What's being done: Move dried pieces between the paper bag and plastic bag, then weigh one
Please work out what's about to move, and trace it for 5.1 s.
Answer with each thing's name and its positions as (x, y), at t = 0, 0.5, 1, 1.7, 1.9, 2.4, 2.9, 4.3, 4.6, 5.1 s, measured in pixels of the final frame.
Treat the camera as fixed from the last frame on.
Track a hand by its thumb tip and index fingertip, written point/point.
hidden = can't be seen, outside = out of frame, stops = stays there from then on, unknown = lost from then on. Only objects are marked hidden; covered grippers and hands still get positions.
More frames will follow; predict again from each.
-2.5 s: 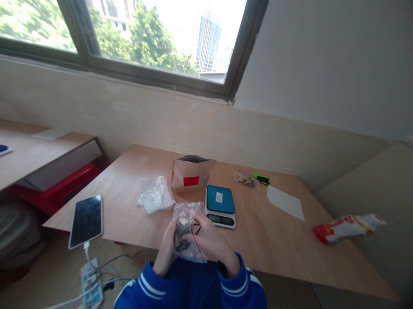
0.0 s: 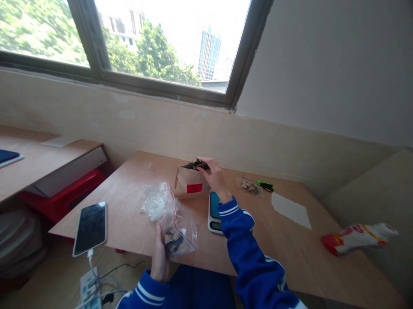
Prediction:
clear zip bag with red seal: (179, 232) (179, 231) (179, 229) (181, 233) (180, 231) (172, 227) (173, 229) (172, 225) (169, 218) (174, 214)
handful of tan and dark dried pieces: (173, 239) (173, 240) (174, 237) (176, 238) (176, 237) (184, 223) (208, 174) hidden hidden hidden
left hand: (161, 225)/(169, 216) (162, 225)/(172, 216) (161, 221)/(169, 212) (166, 220)/(171, 213) (166, 220)/(171, 213) (157, 217)/(160, 210) (153, 220)/(157, 213) (155, 220)/(159, 210) (154, 214)/(159, 204) (159, 208)/(164, 200)
right hand: (199, 167)/(197, 159) (202, 169)/(195, 170) (192, 210)/(187, 217) (170, 256)/(159, 238) (165, 258)/(158, 241) (178, 236)/(184, 218) (204, 177)/(213, 168) (166, 242)/(165, 241) (176, 227)/(174, 226) (168, 232)/(162, 229)

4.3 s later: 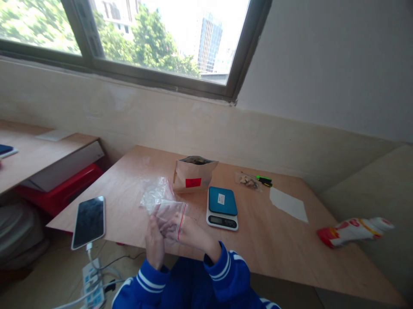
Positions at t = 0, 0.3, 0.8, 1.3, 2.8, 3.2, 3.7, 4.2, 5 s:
clear zip bag with red seal: (170, 220) (168, 212) (172, 207) (156, 194) (158, 201) stops
clear zip bag with red seal: (248, 181) (248, 181) (248, 181) (248, 181) (202, 219) (184, 224) (186, 229) (183, 228) (198, 229)
handful of pale and black dried pieces: (248, 181) (248, 181) (248, 181) (248, 181) (204, 217) hidden hidden hidden (187, 223)
left hand: (153, 214)/(157, 204) (152, 209)/(157, 198) (157, 202)/(162, 195) (143, 186)/(133, 186) (196, 222)/(192, 230) (190, 231)/(184, 237) (189, 230)/(190, 233) (188, 230)/(187, 239) (183, 231)/(184, 223)
right hand: (164, 236)/(163, 234) (175, 221)/(173, 220) (166, 226)/(161, 224) (204, 158)/(202, 153) (209, 208)/(203, 204) (184, 226)/(186, 221) (188, 224)/(184, 226) (192, 223)/(188, 226) (217, 215)/(218, 211)

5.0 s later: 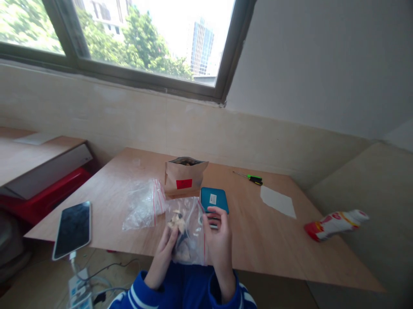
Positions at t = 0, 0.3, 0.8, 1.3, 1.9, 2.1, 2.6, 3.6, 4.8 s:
clear zip bag with red seal: (187, 230) (186, 229) (182, 228) (169, 221) (163, 218) stops
handful of pale and black dried pieces: (177, 225) (179, 223) (183, 225) (184, 198) (193, 156) (197, 151) (202, 149) (193, 152) hidden
left hand: (173, 234)/(176, 225) (172, 227)/(177, 217) (168, 223)/(174, 216) (152, 220)/(166, 214) (147, 219)/(159, 211) (147, 219)/(158, 210) (146, 219)/(156, 210) (146, 220)/(156, 211) (143, 219)/(153, 209)
right hand: (206, 215)/(208, 212) (187, 225)/(187, 215) (172, 234)/(179, 218) (186, 197)/(194, 187) (193, 151)/(201, 146) (195, 149)/(201, 143) (201, 147)/(208, 141) (192, 153)/(190, 145) (191, 166)/(184, 163)

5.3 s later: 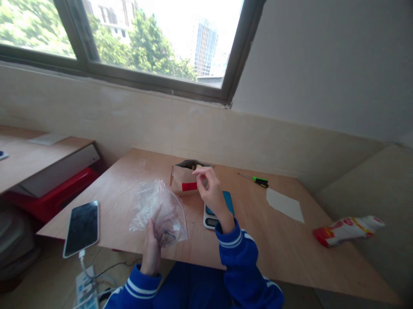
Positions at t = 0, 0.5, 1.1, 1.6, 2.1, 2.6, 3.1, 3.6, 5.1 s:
clear zip bag with red seal: (168, 219) (172, 223) (158, 213) (149, 204) stops
small dark dried bits: (167, 237) (167, 238) (196, 176) hidden hidden hidden hidden hidden hidden
left hand: (152, 218)/(159, 208) (153, 220)/(161, 208) (144, 208)/(152, 206) (142, 199)/(125, 194) (160, 208)/(158, 197) (162, 207)/(159, 196) (149, 199)/(148, 191) (155, 223)/(160, 225) (156, 223)/(160, 225)
right hand: (199, 177)/(192, 174) (165, 244)/(156, 244) (196, 185)/(195, 178) (190, 165)/(187, 168) (192, 160)/(187, 163) (190, 159)/(189, 162) (240, 181)/(230, 179) (254, 228)/(247, 227) (234, 229)/(228, 224)

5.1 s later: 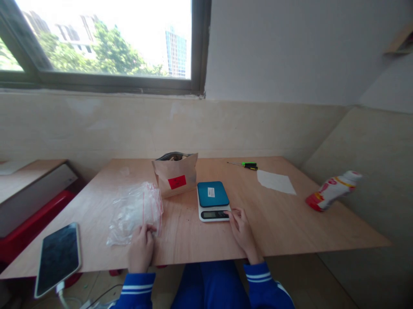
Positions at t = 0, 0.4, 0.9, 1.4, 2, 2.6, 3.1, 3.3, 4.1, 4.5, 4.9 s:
dark round dried slice: hidden hidden hidden hidden hidden (207, 162) (209, 192) stops
right hand: (230, 216)/(224, 213) (226, 218)/(221, 213) (225, 218)/(220, 214) (222, 213)/(217, 207) (173, 159)/(170, 158) (214, 167)/(213, 167) (213, 196)/(213, 193) (230, 194)/(224, 190) (243, 206)/(239, 209) stops

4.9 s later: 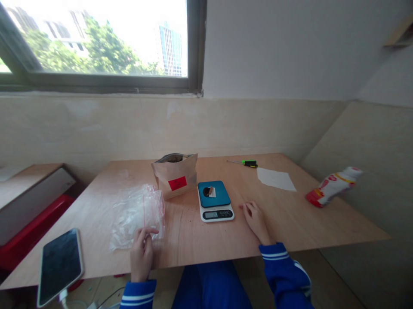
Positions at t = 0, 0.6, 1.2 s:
left hand: (149, 236)/(155, 234) (162, 183)/(148, 171) (161, 181)/(159, 177)
right hand: (244, 205)/(240, 208) (181, 156)/(178, 159) (189, 168)/(186, 167)

